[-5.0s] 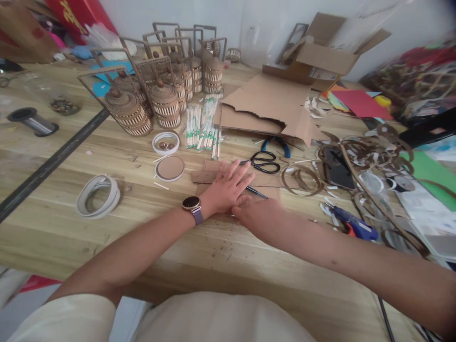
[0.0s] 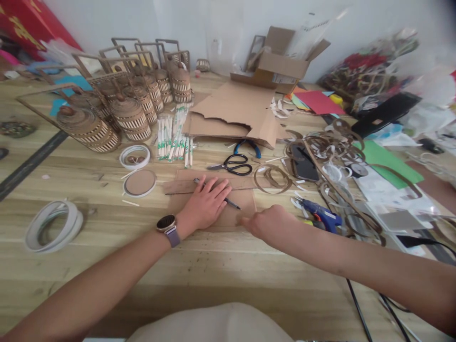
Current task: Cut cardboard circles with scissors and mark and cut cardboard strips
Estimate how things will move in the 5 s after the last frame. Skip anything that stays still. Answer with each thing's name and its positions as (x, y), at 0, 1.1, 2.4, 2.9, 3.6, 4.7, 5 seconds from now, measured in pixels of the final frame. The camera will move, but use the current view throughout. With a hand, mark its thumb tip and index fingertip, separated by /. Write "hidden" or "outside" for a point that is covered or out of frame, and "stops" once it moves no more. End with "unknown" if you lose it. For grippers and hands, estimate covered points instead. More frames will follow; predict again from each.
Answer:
yellow and black utility knife: (302, 222) hidden hidden (269, 220) hidden hidden (252, 212)
dark pen: (221, 197) (222, 196) (225, 185) stops
left hand: (225, 202)/(231, 188) (226, 201)/(230, 188) (204, 202)/(210, 184) (205, 203)/(211, 186) (205, 203)/(211, 186) (209, 198)/(213, 179) (209, 198)/(214, 179)
right hand: (262, 223)/(248, 223) (279, 223)/(268, 224) (220, 224)/(218, 223) (223, 223)/(216, 225) (283, 223)/(269, 224) (214, 220)/(209, 221) (214, 218)/(206, 222)

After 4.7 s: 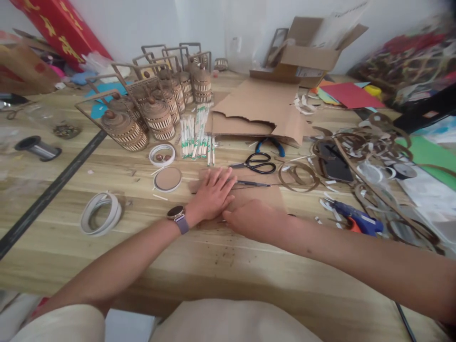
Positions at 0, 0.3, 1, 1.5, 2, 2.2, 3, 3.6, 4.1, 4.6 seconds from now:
yellow and black utility knife: hidden (278, 210) hidden hidden hidden (276, 212) hidden hidden (262, 215) hidden

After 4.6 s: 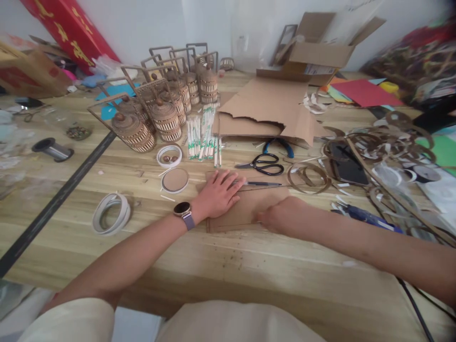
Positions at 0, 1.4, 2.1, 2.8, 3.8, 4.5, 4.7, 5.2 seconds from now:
yellow and black utility knife: hidden (314, 216) (305, 217) (297, 218) (328, 209) stops
rectangular cardboard piece: (248, 208) (249, 208) (251, 206) (250, 207) (243, 206) (258, 197) (251, 215) (253, 214)
left hand: (239, 197)/(244, 179) (239, 198)/(245, 180) (238, 197)/(245, 180) (239, 197)/(244, 180) (235, 180)/(239, 168) unknown
right hand: (266, 221)/(260, 223) (259, 219)/(254, 222) (226, 220)/(223, 221) (250, 220)/(242, 225) (269, 225)/(264, 214) (294, 212)/(284, 208) (281, 198)/(277, 199) (284, 223)/(277, 204)

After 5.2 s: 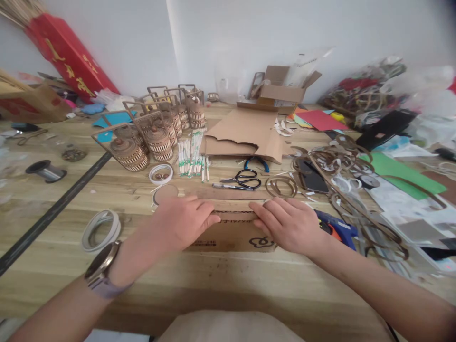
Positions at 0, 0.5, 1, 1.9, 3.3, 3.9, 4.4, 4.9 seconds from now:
yellow and black utility knife: (296, 214) (296, 214) (291, 214) (314, 265) (296, 240) (293, 232) (292, 237) (295, 239)
rectangular cardboard piece: (229, 218) (219, 224) (218, 231) (216, 233) (221, 224) (221, 215) stops
left hand: (220, 218)/(203, 219) (215, 250)/(223, 242) (221, 264)/(219, 249) (213, 267)/(226, 214) (219, 251)/(237, 231) (226, 242)/(240, 226) unknown
right hand: (252, 222)/(249, 209) (244, 249)/(237, 245) (295, 219)/(294, 211) (313, 265)/(294, 250) (300, 247)/(282, 229) (296, 238)/(280, 221) (298, 244)/(280, 229) (303, 246)/(285, 231)

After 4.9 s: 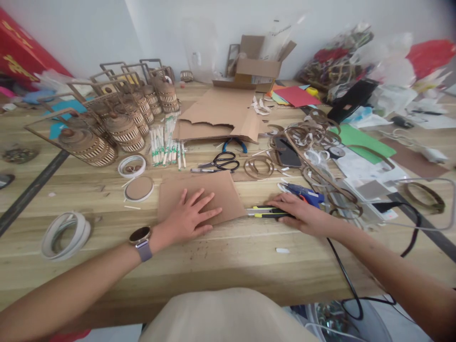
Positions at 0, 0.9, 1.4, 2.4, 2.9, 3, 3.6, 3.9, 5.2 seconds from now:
yellow and black utility knife: (271, 212) (268, 215) (263, 207) (265, 216) (261, 217) (262, 215) (252, 225) (253, 214) (226, 256)
left hand: (212, 226)/(221, 210) (215, 224)/(223, 211) (214, 218)/(221, 206) (219, 211)/(227, 201) (220, 210)/(227, 198) (218, 210)/(225, 198) (215, 211)/(223, 199) (213, 209)/(221, 196) unknown
right hand: (278, 218)/(262, 207) (269, 220)/(258, 208) (265, 211)/(254, 200) (268, 219)/(259, 206) (262, 221)/(254, 209) (263, 219)/(254, 206) (255, 230)/(245, 218) (253, 219)/(245, 207) (239, 263)/(226, 248)

